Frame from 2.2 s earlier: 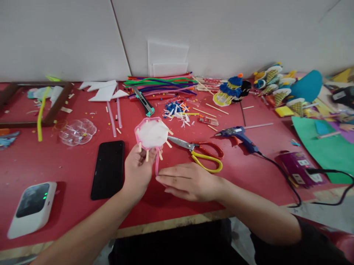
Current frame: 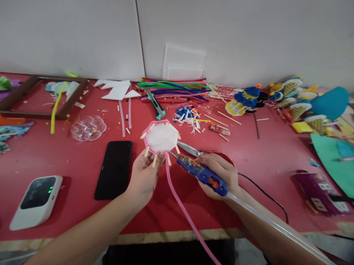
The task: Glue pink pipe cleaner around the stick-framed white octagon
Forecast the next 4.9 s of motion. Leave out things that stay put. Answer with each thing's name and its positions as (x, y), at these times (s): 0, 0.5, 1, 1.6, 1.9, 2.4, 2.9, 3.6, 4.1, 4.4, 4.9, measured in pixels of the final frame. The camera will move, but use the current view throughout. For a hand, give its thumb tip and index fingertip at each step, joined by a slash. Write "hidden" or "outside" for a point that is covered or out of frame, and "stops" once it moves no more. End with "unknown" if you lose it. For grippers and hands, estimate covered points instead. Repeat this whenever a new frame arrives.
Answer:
blue hot glue gun: (203, 174) (201, 175) (203, 175) (204, 174) (204, 173) (206, 172) (207, 172) (208, 171) (209, 172) (210, 172) (251, 134)
right hand: (200, 176)/(197, 166) (199, 177)/(197, 167) (200, 173)/(197, 168) (202, 174)/(200, 168) (202, 173)/(201, 168) (202, 175)/(202, 167) (204, 173)/(204, 167) (205, 174)/(204, 167) (206, 174)/(205, 167) (207, 173)/(206, 166) (238, 145)/(243, 144)

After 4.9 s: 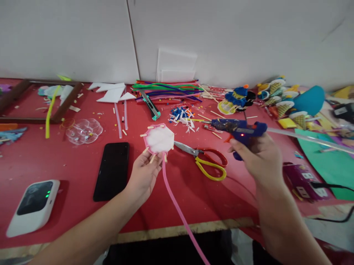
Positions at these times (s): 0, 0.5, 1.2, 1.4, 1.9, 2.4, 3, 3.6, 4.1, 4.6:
white octagon with wooden sticks: (160, 139) (158, 138) (159, 139) (161, 141) (162, 141) (161, 141) (165, 142) (169, 144) stops
pink pipe cleaner: (177, 207) (182, 209) (172, 173) (182, 159) (177, 155) (173, 158) (177, 157) (179, 158) (178, 159) (176, 160)
blue hot glue gun: (239, 130) (237, 147) stops
left hand: (166, 152)/(160, 151) (165, 153)/(160, 151) (166, 155)/(160, 150) (168, 154)/(162, 154) (168, 155)/(163, 155) (167, 153)/(161, 156) (169, 156)/(166, 156) (170, 157)/(169, 153) (170, 155)/(169, 152) (171, 157)/(167, 155)
right hand: (229, 142)/(233, 141) (241, 150)/(244, 153) (180, 183)/(174, 177) (189, 167)/(181, 161) (186, 161)/(178, 155) (181, 164)/(173, 163) (186, 159)/(182, 159) (189, 159)/(183, 158) (186, 163)/(180, 163) (186, 161)/(181, 164)

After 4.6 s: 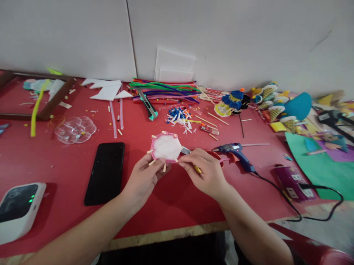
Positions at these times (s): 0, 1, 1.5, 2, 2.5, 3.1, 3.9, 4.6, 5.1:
white octagon with wooden sticks: (166, 147) (168, 149) (166, 148) (165, 147) (168, 147) (171, 149) (178, 144) (175, 146) (169, 144)
pink pipe cleaner: (174, 162) (177, 158) (176, 153) (179, 157) (191, 160) (178, 164) (179, 161) (182, 163) (186, 162)
left hand: (169, 159)/(165, 157) (166, 163)/(165, 162) (161, 161)/(161, 161) (163, 159)/(161, 160) (169, 160)/(167, 155) (170, 164)/(168, 157) (174, 172)/(168, 154) (174, 164)/(168, 155) (171, 160)/(167, 159)
right hand: (184, 163)/(179, 166) (186, 156)/(191, 164) (182, 164)/(176, 166) (180, 167)/(178, 164) (184, 162)/(181, 160) (181, 161)/(182, 171) (186, 157)/(188, 164) (179, 162)/(181, 170) (180, 163)/(181, 164)

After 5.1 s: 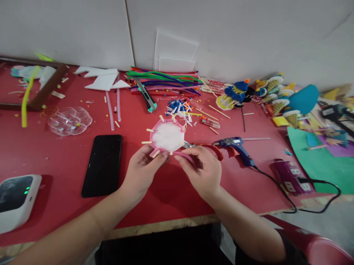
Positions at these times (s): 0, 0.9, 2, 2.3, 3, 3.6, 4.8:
white octagon with wooden sticks: (168, 137) (168, 138) (161, 132) (161, 130) (166, 135) (165, 136) (168, 138)
pink pipe cleaner: (185, 155) (179, 153) (177, 150) (177, 149) (173, 155) (171, 152) (185, 203)
left hand: (169, 153)/(165, 152) (169, 155)/(167, 153) (162, 149)/(162, 151) (160, 149)/(161, 151) (158, 154)/(162, 151) (163, 154)/(162, 161) (162, 160)/(164, 154)
right hand: (178, 156)/(179, 157) (183, 156)/(177, 152) (181, 155)/(177, 150) (185, 156)/(182, 156) (178, 167)/(173, 162) (175, 165)/(167, 157) (174, 158)/(179, 165)

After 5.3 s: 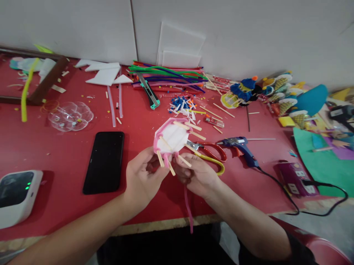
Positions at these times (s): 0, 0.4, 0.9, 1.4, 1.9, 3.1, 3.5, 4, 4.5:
pink pipe cleaner: (188, 205) (187, 203) (191, 201) (190, 200) (189, 201) (192, 198) (198, 197) (179, 151) (212, 190)
left hand: (166, 161)/(168, 153) (165, 161)/(168, 156) (168, 157)/(167, 161) (168, 155)/(165, 161) (171, 157)/(167, 157) (174, 157)/(166, 143) (174, 154)/(167, 147) (175, 156)/(170, 151) (176, 157)/(171, 151)
right hand: (176, 158)/(182, 167) (175, 159)/(183, 168) (175, 160)/(179, 167) (176, 156)/(178, 162) (174, 155)/(179, 165) (176, 158)/(175, 162) (182, 154)/(178, 154) (187, 149)/(186, 150) (185, 152)/(183, 149)

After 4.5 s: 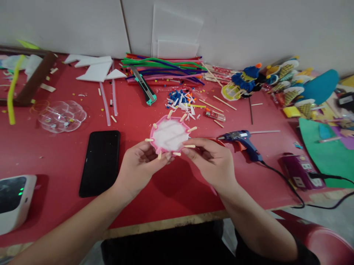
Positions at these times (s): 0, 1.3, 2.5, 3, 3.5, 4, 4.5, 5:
white octagon with wooden sticks: (170, 135) (173, 131) (181, 125) (180, 126) (174, 130) stops
pink pipe cleaner: (213, 190) (177, 149) (179, 146) (178, 145) (177, 148) stops
left hand: (174, 156)/(168, 150) (173, 155)/(162, 147) (169, 150)/(163, 141) (155, 143)/(158, 140) (171, 153)/(175, 156) (170, 153)/(174, 159) (170, 153)/(175, 158) (164, 148)/(167, 148)
right hand: (183, 149)/(181, 147) (185, 151)/(183, 147) (189, 145)/(189, 142) (188, 145)/(189, 143) (184, 151)/(182, 147) stops

